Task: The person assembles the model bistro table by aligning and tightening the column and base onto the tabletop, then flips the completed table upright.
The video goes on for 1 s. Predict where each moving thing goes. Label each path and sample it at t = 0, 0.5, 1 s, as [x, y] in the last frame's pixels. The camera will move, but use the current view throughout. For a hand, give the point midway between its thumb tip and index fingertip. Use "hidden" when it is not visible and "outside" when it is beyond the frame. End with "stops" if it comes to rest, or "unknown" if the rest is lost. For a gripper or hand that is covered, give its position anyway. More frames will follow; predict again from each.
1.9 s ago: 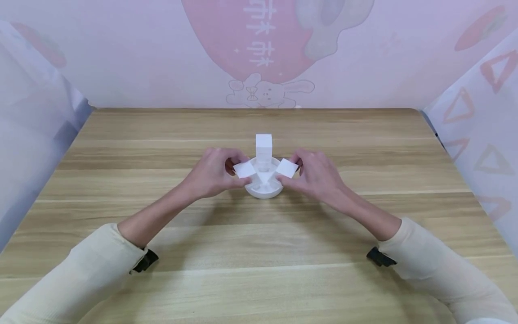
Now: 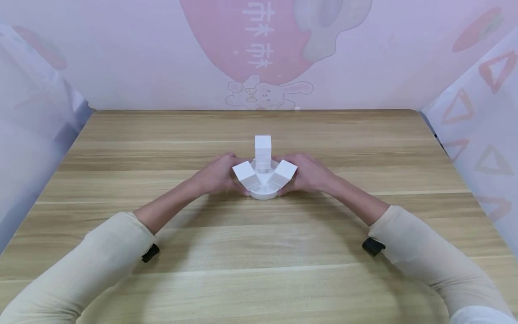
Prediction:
white model table leg: [281, 175] [281, 175] [284, 162]

